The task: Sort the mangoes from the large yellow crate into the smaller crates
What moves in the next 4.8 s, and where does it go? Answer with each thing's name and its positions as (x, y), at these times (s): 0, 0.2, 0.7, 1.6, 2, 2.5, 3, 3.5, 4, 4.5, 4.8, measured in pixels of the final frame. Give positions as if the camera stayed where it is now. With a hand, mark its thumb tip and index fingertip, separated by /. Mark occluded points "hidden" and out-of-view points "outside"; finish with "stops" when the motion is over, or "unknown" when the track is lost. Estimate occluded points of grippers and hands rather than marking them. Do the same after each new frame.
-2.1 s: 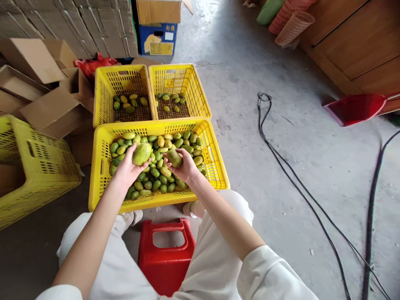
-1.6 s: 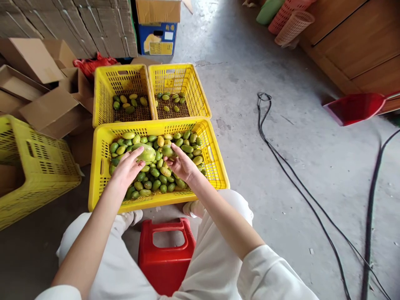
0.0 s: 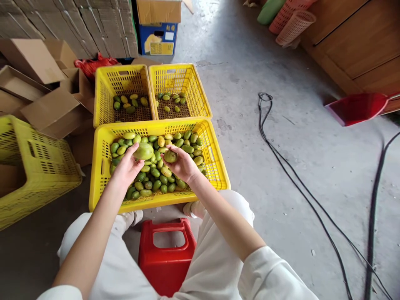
large green mango: (143, 152) (141, 153) (136, 155) (138, 155) (132, 155) (129, 153) (126, 148) (125, 144) (123, 145) (123, 153) (126, 153)
small green mango: (171, 156) (171, 156) (171, 157) (173, 154) (173, 151) (173, 150) (184, 142) (187, 146) (181, 151) stops
left hand: (141, 142)/(137, 145) (137, 144)/(137, 145) (133, 144)/(141, 142) (135, 137)/(141, 143) (125, 142)/(136, 141) (121, 142)/(134, 141) (117, 142)/(126, 135) (119, 138)/(118, 134) (111, 141)/(113, 133) (117, 142)/(120, 140) (120, 144)/(122, 141)
right hand: (167, 147)/(169, 145) (171, 149)/(173, 146) (172, 149)/(173, 147) (172, 145)/(171, 146) (173, 144)/(172, 145) (174, 145)/(171, 143) (186, 133)/(182, 134) (189, 134)/(186, 138) (184, 147)/(187, 142) (182, 146)/(183, 143) (182, 146)/(183, 142)

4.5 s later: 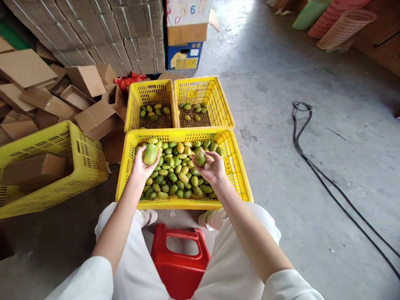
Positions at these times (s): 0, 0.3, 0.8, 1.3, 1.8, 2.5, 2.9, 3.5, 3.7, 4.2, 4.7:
large green mango: (150, 154) (152, 154) (157, 155) (159, 155) (161, 153) (162, 154) (162, 154) (160, 153) (161, 152) (163, 151) (159, 159)
left hand: (146, 145)/(148, 143) (148, 146)/(150, 144) (158, 147)/(156, 148) (155, 146)/(162, 148) (162, 142)/(163, 148) (158, 147)/(159, 147) (158, 149)/(162, 145) (154, 147)/(160, 145) (157, 146)/(160, 143) (159, 147)/(157, 143) (159, 147)/(161, 146)
right hand: (203, 153)/(204, 150) (203, 152)/(204, 149) (199, 149)/(199, 148) (197, 148)/(195, 150) (196, 147)/(194, 149) (192, 155)/(196, 151) (193, 153)/(195, 147) (195, 145)/(198, 150) (193, 151)/(200, 150) (199, 152)/(200, 150) (195, 150)/(199, 151)

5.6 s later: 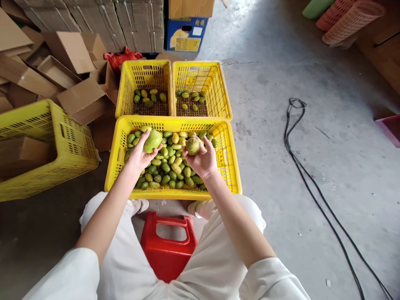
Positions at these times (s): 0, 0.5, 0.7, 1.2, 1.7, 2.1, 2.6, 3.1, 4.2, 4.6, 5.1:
large green mango: (152, 141) (156, 141) (157, 140) (154, 144) (161, 140) (157, 139) (158, 147) (158, 151) (157, 146) (154, 147) (156, 149)
left hand: (150, 129)/(153, 132) (154, 131)/(153, 133) (154, 131)/(152, 132) (157, 135)/(157, 136) (162, 135)/(157, 135) (155, 127)/(156, 133) (157, 134)/(158, 132) (164, 136)/(162, 140) (154, 137)/(154, 138) (152, 135)/(151, 136) (163, 138)/(159, 139)
right hand: (198, 133)/(195, 138) (191, 137)/(196, 139) (194, 137)/(196, 136) (192, 138)/(195, 139) (194, 133)/(191, 139) (190, 136)/(193, 138) (193, 139)/(194, 140) (190, 135)/(189, 143) (187, 139)/(192, 140) (192, 144)/(194, 142) (193, 141)/(191, 140)

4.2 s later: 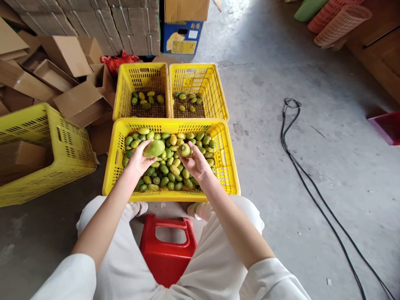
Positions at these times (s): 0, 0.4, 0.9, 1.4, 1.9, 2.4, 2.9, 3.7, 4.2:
large green mango: (154, 149) (151, 150) (153, 152) (155, 149) (155, 149) (151, 149) (158, 150) (156, 141) (149, 142)
small green mango: (185, 150) (191, 155) (187, 151) (186, 148) (189, 146) (185, 146) (188, 148) (189, 146) (194, 152)
left hand: (151, 140)/(151, 141) (149, 137)/(148, 139) (159, 141)/(156, 141) (152, 136)/(159, 140) (153, 136)/(161, 141) (151, 133)/(154, 139) (160, 140)/(154, 138) (151, 129)/(152, 134) (144, 128)/(151, 133)
right hand: (184, 141)/(189, 142) (189, 146)/(191, 144) (190, 143)/(188, 142) (187, 136)/(183, 143) (192, 134)/(183, 142) (192, 135)/(189, 139) (189, 143)/(192, 140) (192, 136)/(192, 137) (195, 141)/(195, 143)

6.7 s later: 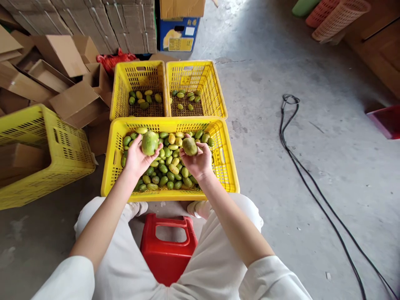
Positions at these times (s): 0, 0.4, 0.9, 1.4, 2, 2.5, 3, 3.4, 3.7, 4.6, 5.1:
large green mango: (149, 143) (156, 141) (155, 140) (160, 144) (145, 148) (153, 146) (147, 147) (144, 145) (143, 145) (143, 141) (143, 147)
left hand: (143, 133)/(151, 132) (155, 135)/(154, 133) (154, 136)/(150, 135) (153, 140)/(152, 141) (140, 134)/(151, 138) (151, 134)/(150, 138) (141, 139)/(138, 141) (141, 134)/(142, 132) (140, 134)/(146, 130) (138, 130)/(144, 131) (137, 128)/(144, 136)
right hand: (193, 141)/(191, 135) (196, 134)/(192, 137) (197, 136)/(192, 138) (189, 144)/(184, 142) (199, 131)/(192, 141) (196, 133)/(190, 133) (192, 136)/(191, 135) (196, 133)/(189, 137) (195, 133)/(191, 141) (190, 139)/(190, 135) (194, 136)/(193, 137)

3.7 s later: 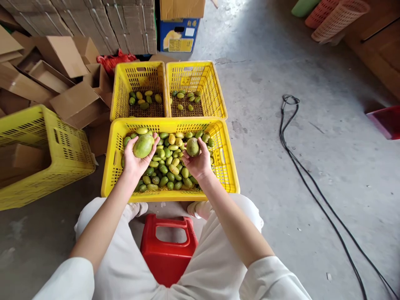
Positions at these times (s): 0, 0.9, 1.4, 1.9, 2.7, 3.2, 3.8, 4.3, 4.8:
left hand: (141, 134)/(146, 131) (138, 131)/(144, 132) (137, 128)/(144, 136) (132, 132)/(141, 131) (141, 131)/(145, 133) (136, 129)/(142, 133) (135, 127)/(147, 134) (136, 125)/(147, 136) (138, 127)/(146, 137)
right hand: (195, 133)/(192, 142) (190, 139)/(190, 136) (194, 137)/(193, 137) (196, 137)/(193, 136) (195, 133)/(191, 133) (195, 130)/(190, 137) stops

